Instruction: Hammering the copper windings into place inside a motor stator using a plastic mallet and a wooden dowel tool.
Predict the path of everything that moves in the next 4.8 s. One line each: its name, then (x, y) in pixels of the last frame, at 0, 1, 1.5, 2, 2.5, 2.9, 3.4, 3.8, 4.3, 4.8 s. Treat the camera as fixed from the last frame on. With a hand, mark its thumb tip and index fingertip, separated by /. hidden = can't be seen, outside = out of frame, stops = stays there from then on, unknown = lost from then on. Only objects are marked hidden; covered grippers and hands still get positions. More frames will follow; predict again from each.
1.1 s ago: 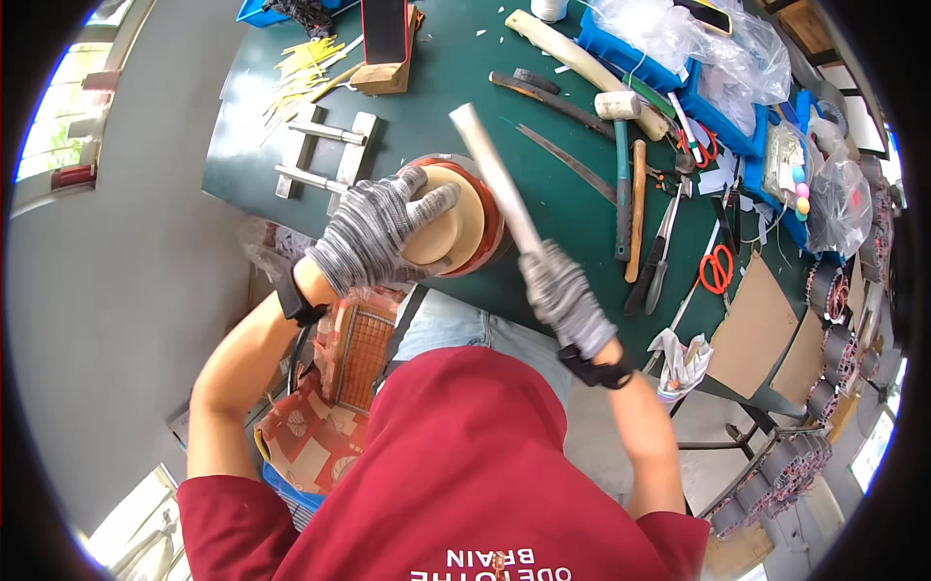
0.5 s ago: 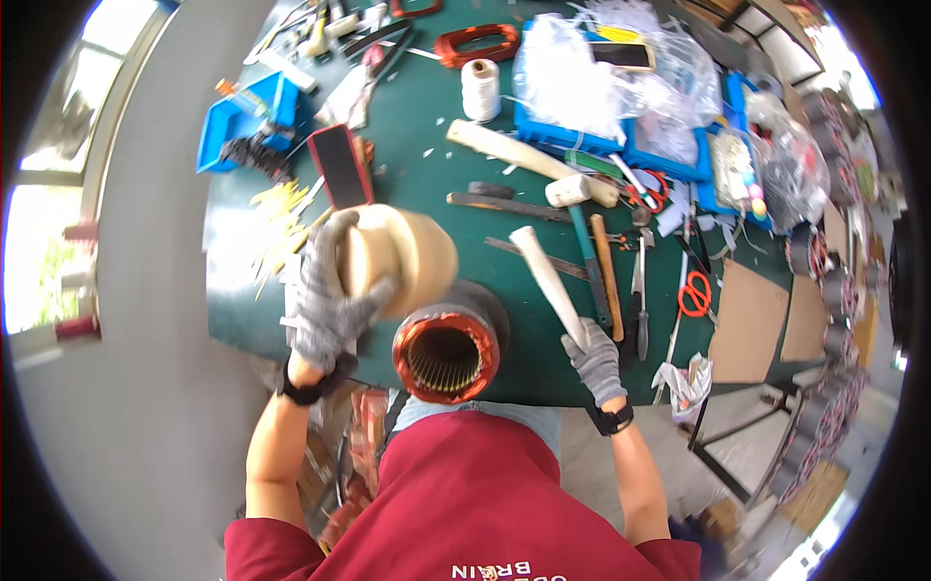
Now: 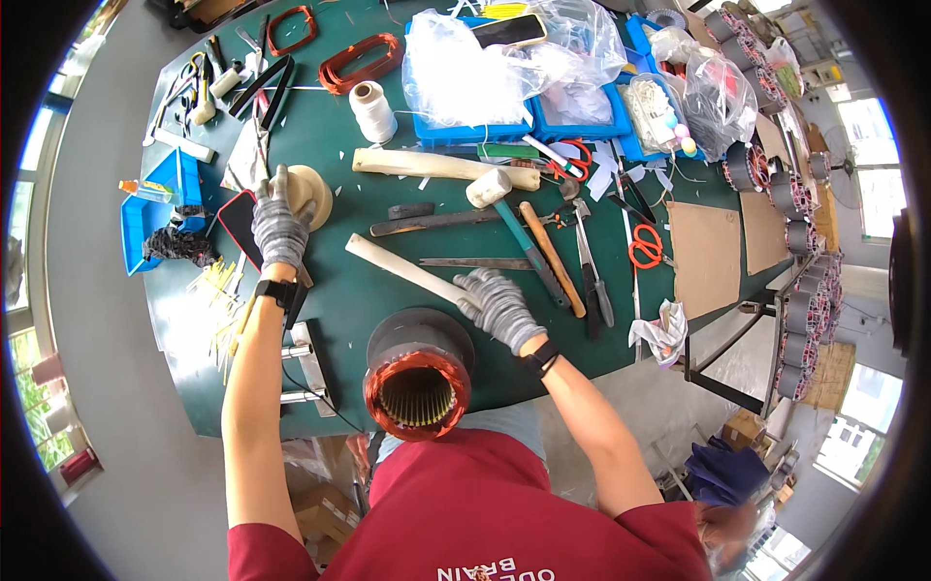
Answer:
orange-brown wooden dowel: (553, 259) (553, 259) (553, 259) (492, 260) (517, 262) stops
long cream flat stick: (444, 167) (444, 167) (434, 174) (422, 170) stops
thin metal file: (479, 263) (479, 263) (479, 263) hidden hidden hidden hidden (408, 273) (463, 161) (512, 113)
left hand: (304, 210)/(282, 170) (381, 389)/(382, 365) (382, 400)/(387, 373) (389, 391)/(398, 364) (400, 388)/(406, 359) (259, 316)/(258, 303) (247, 306)/(239, 295) (416, 410)/(417, 402) (354, 475)/(346, 473) (454, 402)/(449, 408)
right hand: (469, 300)/(468, 274) (566, 251)/(577, 224) (513, 190)/(515, 174) (481, 264)/(473, 230) (498, 305)/(493, 266) (519, 290)/(513, 273) (486, 307)/(480, 295) (390, 358)/(363, 353) (466, 187)/(452, 169) (511, 157)/(497, 143)

